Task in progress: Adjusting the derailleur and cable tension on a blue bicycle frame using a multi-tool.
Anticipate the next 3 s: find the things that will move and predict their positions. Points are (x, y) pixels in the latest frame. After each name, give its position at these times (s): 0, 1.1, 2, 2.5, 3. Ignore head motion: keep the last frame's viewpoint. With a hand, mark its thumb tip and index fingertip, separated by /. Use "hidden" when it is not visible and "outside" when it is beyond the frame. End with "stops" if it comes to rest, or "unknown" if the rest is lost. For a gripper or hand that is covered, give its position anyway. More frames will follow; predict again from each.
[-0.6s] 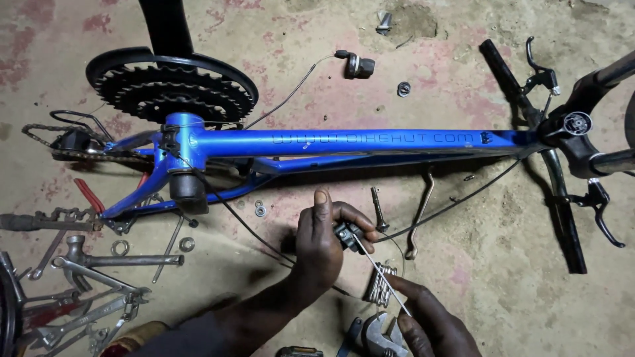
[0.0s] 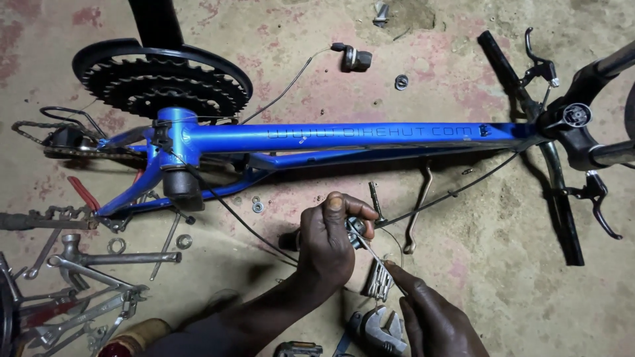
small black bicycle gear shifter part: (355, 231) (360, 242) (356, 256) (344, 246) (363, 257)
thin metal screwdriver: (384, 267) (397, 285) (394, 278) (406, 283) (404, 288)
left hand: (334, 194)/(374, 218) (337, 238)/(383, 214) (329, 225)/(386, 254) (317, 227)/(364, 233) (358, 266)/(390, 257)
right hand: (402, 302)/(385, 263) (418, 318)/(398, 280) (424, 310)/(398, 278) (433, 313)/(409, 278) (432, 319)/(408, 283)

